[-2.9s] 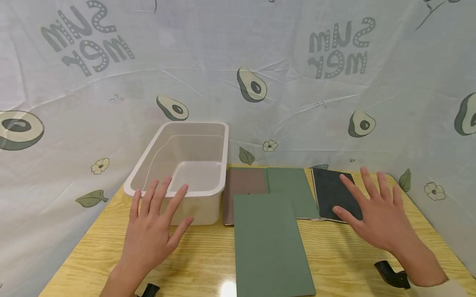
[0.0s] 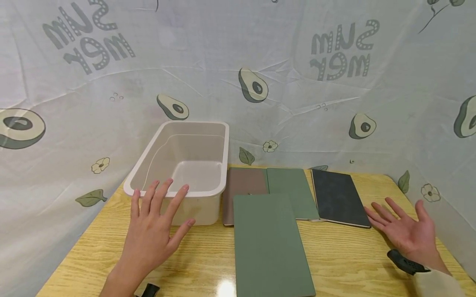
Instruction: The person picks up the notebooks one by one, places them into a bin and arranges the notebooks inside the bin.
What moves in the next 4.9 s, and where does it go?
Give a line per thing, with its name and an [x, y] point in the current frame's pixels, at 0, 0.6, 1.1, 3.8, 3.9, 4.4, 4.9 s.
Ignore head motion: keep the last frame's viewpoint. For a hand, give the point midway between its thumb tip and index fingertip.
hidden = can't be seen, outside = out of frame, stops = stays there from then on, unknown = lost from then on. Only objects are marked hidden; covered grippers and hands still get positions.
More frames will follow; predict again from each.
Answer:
right hand: [396, 196] [359, 198] [358, 202] unknown

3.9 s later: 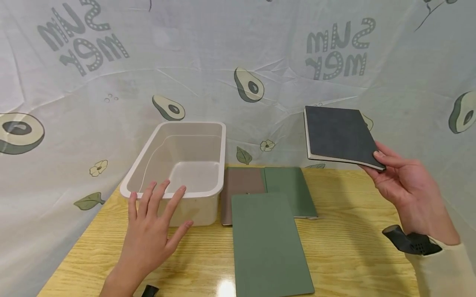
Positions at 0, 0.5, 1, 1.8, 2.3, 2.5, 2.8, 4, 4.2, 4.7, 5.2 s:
black notebook: hidden hidden hidden [306, 119] [271, 118] [252, 118] [237, 118] [196, 122] [192, 126] [191, 139] [185, 149]
left hand: [183, 205] [183, 205] [182, 205] [174, 199] stops

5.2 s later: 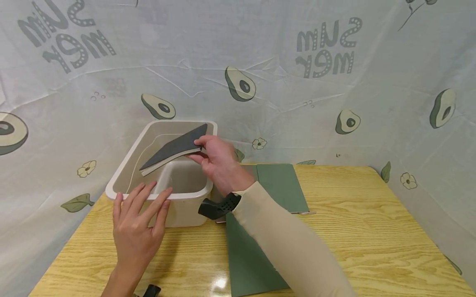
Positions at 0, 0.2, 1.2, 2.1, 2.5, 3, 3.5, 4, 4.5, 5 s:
black notebook: [177, 148] [176, 155] [186, 179] stops
right hand: [192, 139] [190, 146] [186, 148] [176, 145] [174, 165] unknown

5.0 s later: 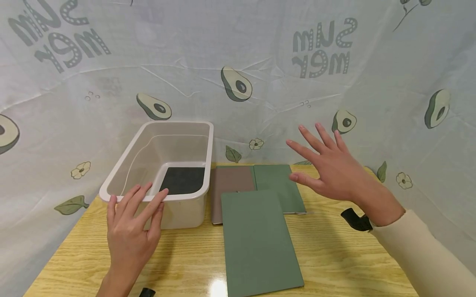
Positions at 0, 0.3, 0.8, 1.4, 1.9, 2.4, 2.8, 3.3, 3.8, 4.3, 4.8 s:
right hand: [285, 160] [285, 161] [281, 166] [270, 186] [256, 214] unknown

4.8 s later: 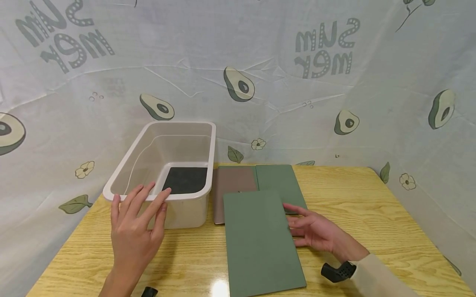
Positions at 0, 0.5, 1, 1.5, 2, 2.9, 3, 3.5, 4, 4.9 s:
large green notebook: [261, 238] [262, 238] [262, 237] [261, 223] [260, 189] [265, 145] [266, 142] [265, 133] [266, 125] [267, 108]
right hand: [281, 213] [280, 215] [280, 213] [284, 198] [290, 171] [297, 132] [298, 129] [297, 121] [300, 114] [302, 99]

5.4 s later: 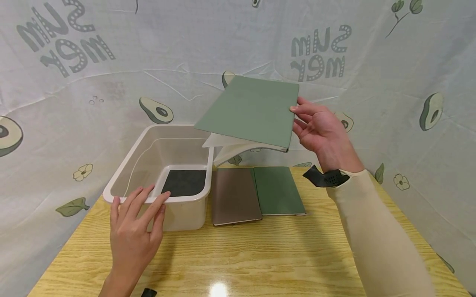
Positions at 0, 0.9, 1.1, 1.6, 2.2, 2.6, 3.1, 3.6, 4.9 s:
large green notebook: [254, 110] [217, 117] [210, 121] [192, 128] [182, 133] [179, 135] [178, 144] [174, 154] [181, 165]
right hand: [288, 102] [251, 108] [244, 109] [224, 114] [213, 120] [210, 120] [206, 129] [200, 138] [190, 142]

